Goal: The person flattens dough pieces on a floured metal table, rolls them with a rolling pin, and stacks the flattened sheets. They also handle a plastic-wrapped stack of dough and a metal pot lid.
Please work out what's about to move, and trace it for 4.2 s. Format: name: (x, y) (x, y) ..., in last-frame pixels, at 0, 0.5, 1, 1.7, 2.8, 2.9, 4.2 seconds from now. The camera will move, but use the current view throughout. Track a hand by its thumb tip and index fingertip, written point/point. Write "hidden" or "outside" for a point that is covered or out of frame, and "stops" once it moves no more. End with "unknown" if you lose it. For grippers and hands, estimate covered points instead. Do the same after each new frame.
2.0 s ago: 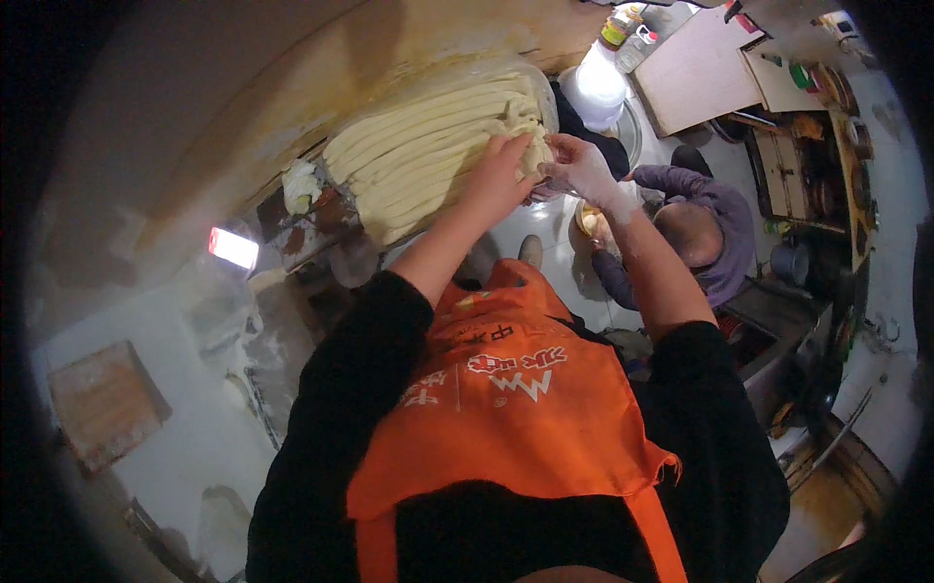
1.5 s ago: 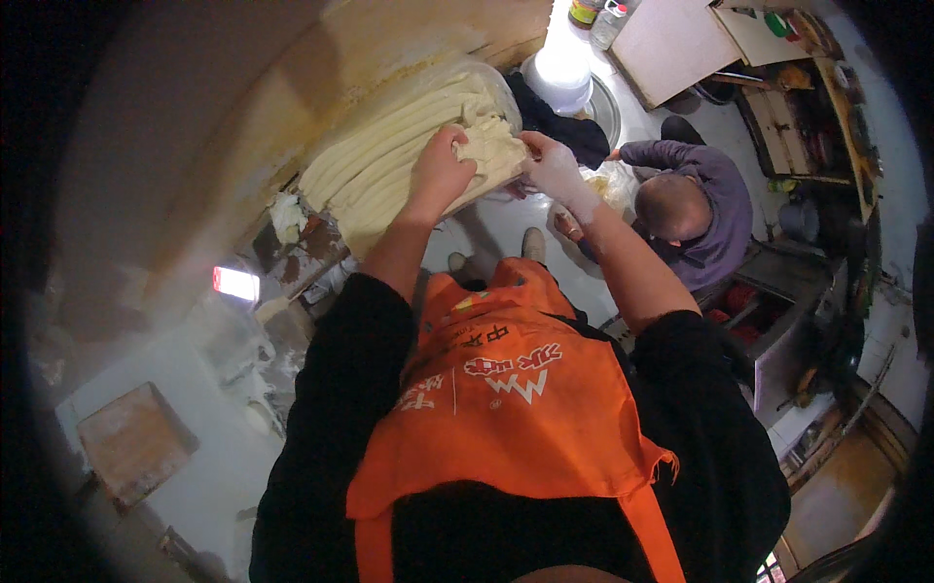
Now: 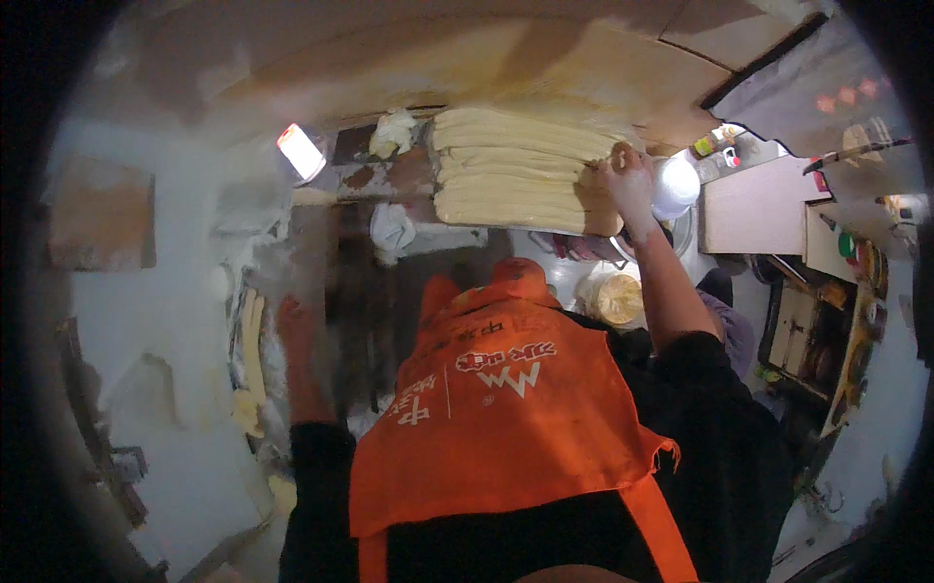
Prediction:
clear plastic wrap sheet: (533, 108) (533, 108) (533, 108) (533, 108) (532, 181) (533, 180) (468, 187)
pale long dough strip: (522, 122) (537, 133) (539, 133) (528, 215) (531, 223) (531, 223) hidden
left hand: (301, 304)/(289, 296) (447, 150)/(442, 115) (484, 125)/(471, 103) (461, 202)/(455, 179) (447, 256)/(459, 244) (450, 255)/(459, 242) (319, 411)/(318, 409)
right hand: (604, 165)/(619, 147) (611, 160)/(628, 140) (609, 158)/(620, 130) (614, 216)/(616, 196) (609, 275)/(607, 270) (608, 266)/(609, 263) (359, 294)/(359, 289)

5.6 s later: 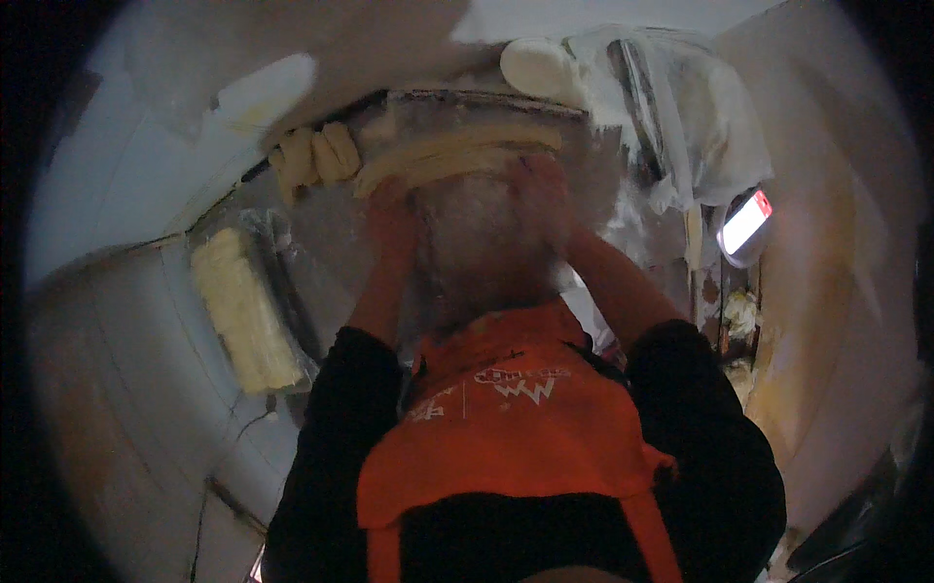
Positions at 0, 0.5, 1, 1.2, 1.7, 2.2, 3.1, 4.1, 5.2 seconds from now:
thin dough rope: (460, 166) (480, 228) (482, 231) (479, 250) (472, 249) (467, 238) (473, 268) (473, 268) (480, 260)
thin dough rope: (460, 154) (460, 154) (460, 154) (460, 154) (460, 154) (460, 154) (474, 234) (465, 232) (471, 227)
left hand: (412, 197)/(400, 174) (446, 221)/(454, 206) (463, 220)/(452, 195) (449, 246)/(432, 218) (388, 264)/(367, 244) (368, 265)/(346, 251) (446, 236)/(404, 219) (361, 249)/(336, 230) (513, 230)/(487, 194)
right hand: (515, 187)/(513, 169) (526, 240)/(512, 226) (488, 234)/(482, 206) (505, 249)/(500, 211) (561, 245)/(565, 210) (569, 231)/(576, 199) (518, 233)/(515, 204) (564, 200)/(568, 162) (506, 221)/(497, 185)

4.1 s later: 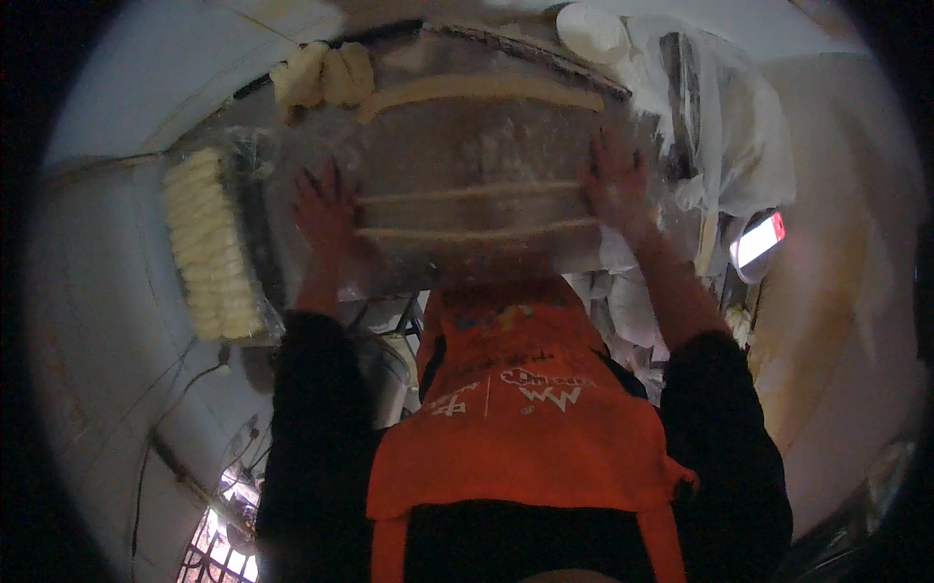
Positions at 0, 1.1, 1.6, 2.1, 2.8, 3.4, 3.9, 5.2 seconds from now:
thick long dough strip: (479, 87) (479, 87) (479, 87) (479, 87) (479, 87) (474, 83) (458, 85) (489, 79)
thin dough rope: (479, 235) (487, 223) (489, 211) (480, 186) (471, 205) (481, 220) stops
thin dough rope: (474, 191) (480, 187) (483, 181) (480, 163) (472, 174) (498, 185) stops
left hand: (351, 191)/(328, 166) (529, 197)/(509, 153) (526, 192)/(519, 152) (339, 202)/(321, 177) (333, 209)/(313, 190) (520, 158)/(518, 156) (507, 128)/(517, 136) (434, 179)/(426, 157)
right hand: (586, 178)/(598, 140) (523, 187)/(522, 146) (534, 186)/(534, 143) (606, 162)/(624, 127) (592, 205)/(605, 173) (557, 103)/(573, 92) (519, 112)/(529, 120) (546, 178)/(548, 160)

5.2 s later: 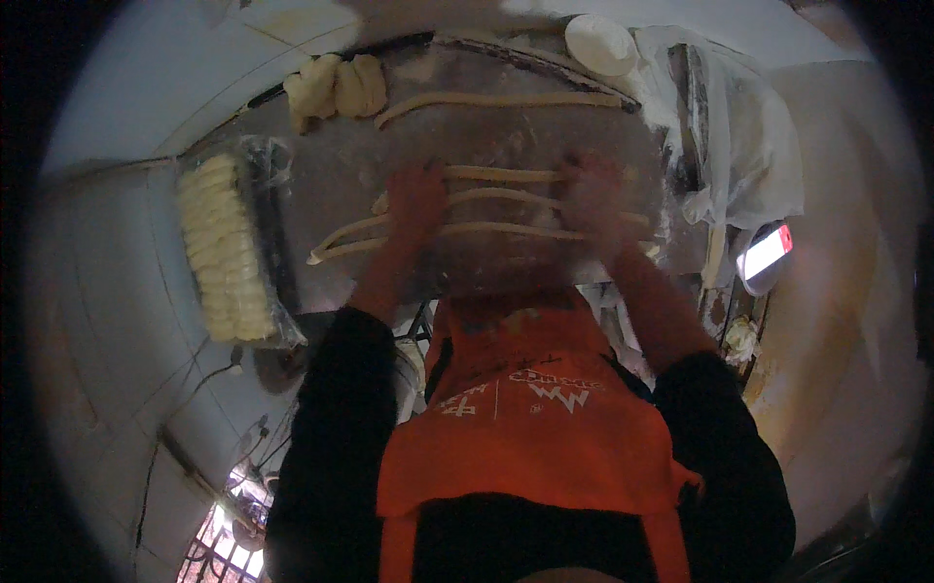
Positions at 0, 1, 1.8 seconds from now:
thin dough rope: (501, 173) (473, 199) (481, 170)
left hand: (447, 190)/(439, 168) (383, 200)/(368, 174) (329, 206)/(319, 185)
right hand: (556, 190)/(559, 172) (552, 202)/(556, 166) (603, 193)/(620, 160)

